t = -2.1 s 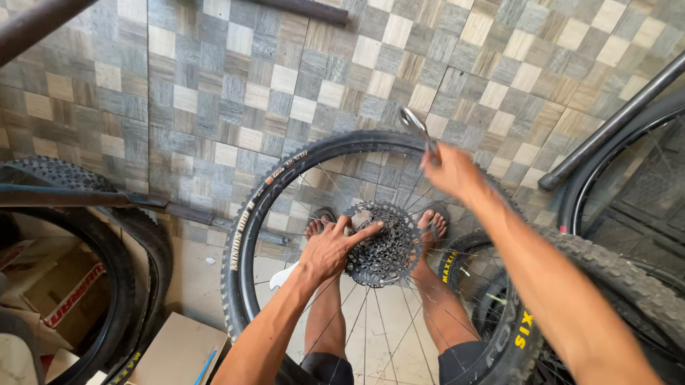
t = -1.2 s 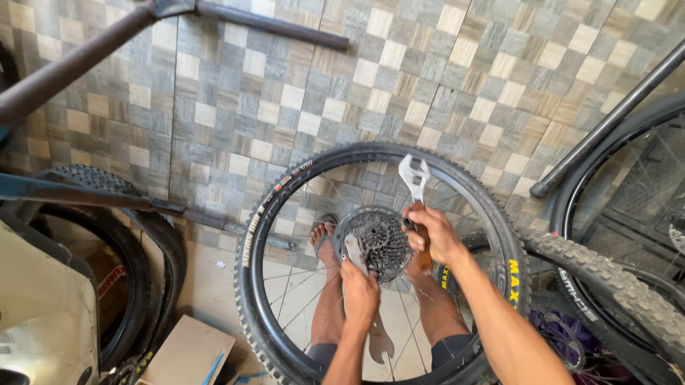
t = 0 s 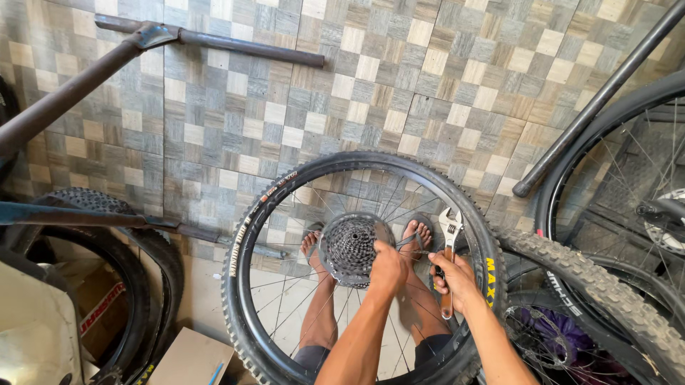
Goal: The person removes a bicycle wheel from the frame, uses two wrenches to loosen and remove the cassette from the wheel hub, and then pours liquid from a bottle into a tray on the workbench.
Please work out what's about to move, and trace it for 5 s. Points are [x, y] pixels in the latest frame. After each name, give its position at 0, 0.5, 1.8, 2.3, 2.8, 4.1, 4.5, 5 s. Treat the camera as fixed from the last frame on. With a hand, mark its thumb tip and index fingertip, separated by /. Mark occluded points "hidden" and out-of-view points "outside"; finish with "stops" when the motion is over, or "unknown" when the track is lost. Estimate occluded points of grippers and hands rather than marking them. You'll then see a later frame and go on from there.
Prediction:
bicycle wheel with knobby Maxxis tire: [362, 276] [362, 276] [362, 276] [362, 276] [362, 276] [362, 276] [335, 252] [314, 247]
bicycle cassette: [355, 249] [355, 249] [355, 249] [355, 249] [355, 249] [419, 176] [494, 211] outside
adjustable wrench with orange handle: [448, 260] [424, 253] [394, 230] [389, 215] [400, 211] [475, 182] [546, 228] outside
flat steel chain whip wrench: [396, 273] [399, 261] [385, 248] [377, 227] [298, 236] [325, 246] [319, 381] [357, 298]
left hand: [399, 259]/[386, 250] [396, 238]/[379, 240] [338, 210]/[343, 206] [359, 186]/[351, 190] [307, 208]/[303, 216] [337, 252]/[335, 249] [378, 371]/[375, 327] [332, 314]/[341, 291]
right hand: [431, 257]/[436, 260] [403, 267]/[406, 266] [386, 250]/[391, 252] [378, 232]/[382, 234] [384, 230]/[389, 233] [455, 195]/[455, 203] [523, 226]/[522, 231] outside

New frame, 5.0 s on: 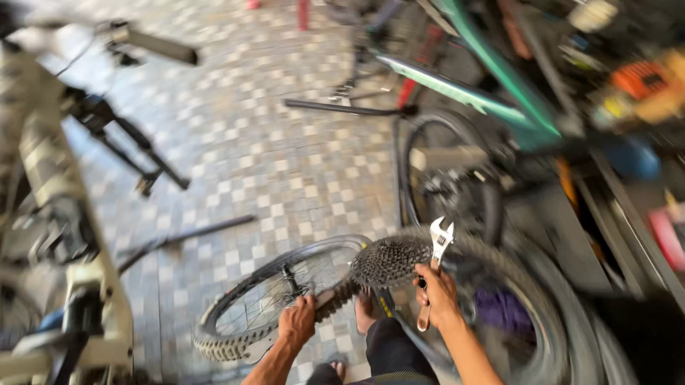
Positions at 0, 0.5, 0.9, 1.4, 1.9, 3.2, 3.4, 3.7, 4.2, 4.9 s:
bicycle wheel with knobby Maxxis tire: [291, 296] [321, 283] [413, 319] [430, 311] [464, 283] stops
bicycle cassette: [392, 260] outside outside outside outside outside stops
adjustable wrench with orange handle: [433, 272] outside outside outside outside outside outside outside outside outside
flat steel chain whip wrench: [316, 303] [340, 283] [439, 342] [480, 313] [586, 342] outside outside outside outside outside
left hand: [306, 318]/[305, 302] [327, 308]/[343, 284] [427, 361]/[454, 350] [478, 339]/[485, 330] [619, 384]/[607, 367] outside outside outside outside outside
right hand: [418, 267]/[419, 271] outside outside outside outside outside outside outside outside outside

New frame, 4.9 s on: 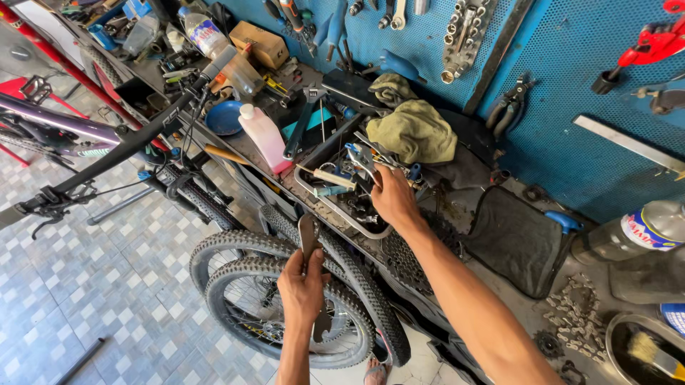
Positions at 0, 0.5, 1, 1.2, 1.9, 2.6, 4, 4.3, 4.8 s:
flat steel chain whip wrench: [312, 273] [337, 212] [372, 178] [354, 192] stops
left hand: [318, 252]/[318, 253] [337, 190]/[344, 195] [356, 144]/[359, 149] [353, 162]/[347, 158] outside outside outside outside outside
right hand: [376, 189]/[379, 167] [397, 192]/[395, 182] [505, 267]/[506, 249] [499, 277]/[494, 259] outside outside outside outside outside

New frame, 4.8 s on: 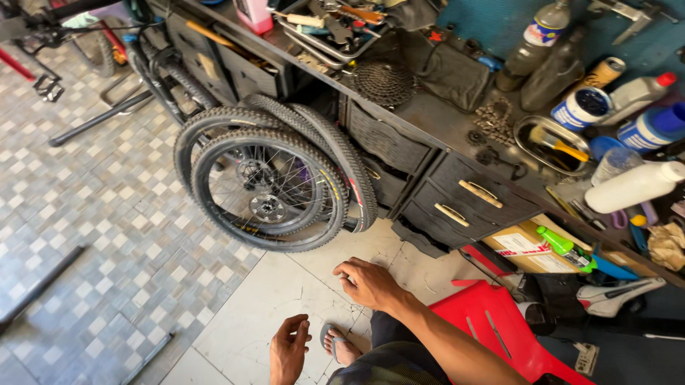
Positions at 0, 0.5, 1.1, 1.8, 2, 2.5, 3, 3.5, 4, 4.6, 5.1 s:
bicycle crank and pedal: hidden hidden outside outside outside outside outside outside [40, 359] outside outside
left hand: [305, 320]/[305, 316] [309, 315]/[309, 308] outside [254, 376]/[253, 370] [255, 373]/[255, 369] outside outside outside outside outside outside
right hand: [343, 281]/[339, 274] [324, 285]/[318, 277] [247, 349]/[238, 347] [252, 338]/[241, 336] [250, 338]/[240, 335] [215, 360]/[202, 358] [99, 380]/[83, 380] [8, 374]/outside [167, 349]/[168, 350] [136, 339]/[122, 333] [11, 384]/outside

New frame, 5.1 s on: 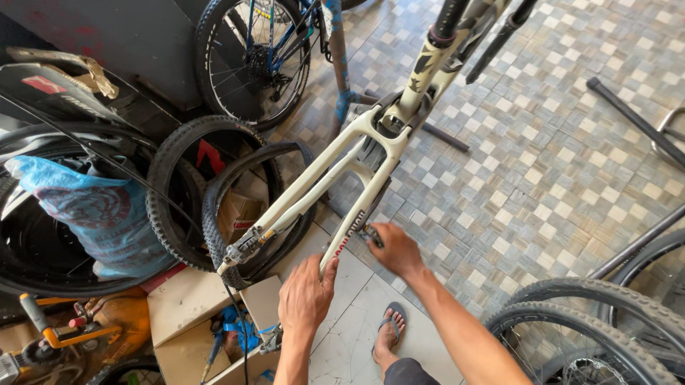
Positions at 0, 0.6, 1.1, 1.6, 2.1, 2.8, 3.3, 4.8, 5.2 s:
bicycle crank and pedal: [372, 235] [448, 136] [373, 234] [418, 175] [451, 154] [451, 154] hidden hidden hidden
left hand: [335, 261]/[322, 262] [333, 259]/[318, 253] [332, 267]/[317, 260] [333, 262]/[318, 255] [330, 247]/[315, 251] [362, 277]/[351, 250] outside unknown
right hand: [367, 241]/[371, 223] [446, 143]/[450, 131] [367, 241]/[371, 226] [410, 182]/[417, 171] [517, 202]/[495, 192] outside outside unknown

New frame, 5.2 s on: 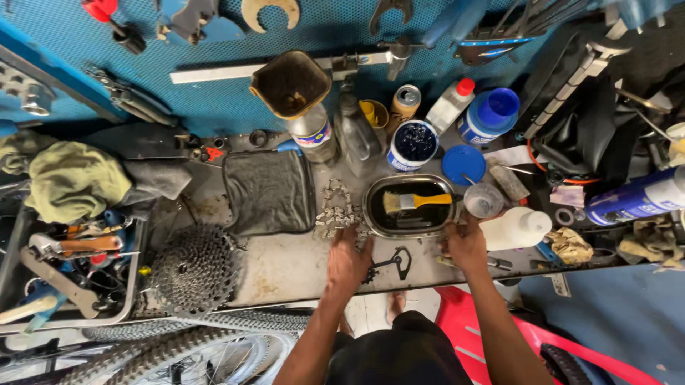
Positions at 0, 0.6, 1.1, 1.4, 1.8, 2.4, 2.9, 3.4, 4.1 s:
oval metal tray with yellow brush: [410, 205] [382, 217] [289, 296] [284, 306] [283, 303] [249, 310] stops
black plastic oil bottle: [359, 136] [359, 136] [359, 136] [359, 136] [359, 136] [359, 136] [376, 165] [372, 247] [366, 274]
left hand: [371, 239]/[356, 225] [334, 234]/[326, 226] [240, 322]/[233, 316] [237, 325]/[231, 319] [245, 320]/[238, 310] [243, 294]/[235, 286] [244, 295]/[239, 286] [283, 270]/[279, 231] [296, 287]/[298, 259]
right hand: [449, 223]/[459, 215] [422, 238]/[429, 228] [328, 312]/[336, 304] [324, 325]/[336, 315] [331, 321]/[346, 315] [338, 205]/[369, 179] [352, 193]/[378, 172] [360, 288]/[366, 237] [351, 319]/[356, 270]

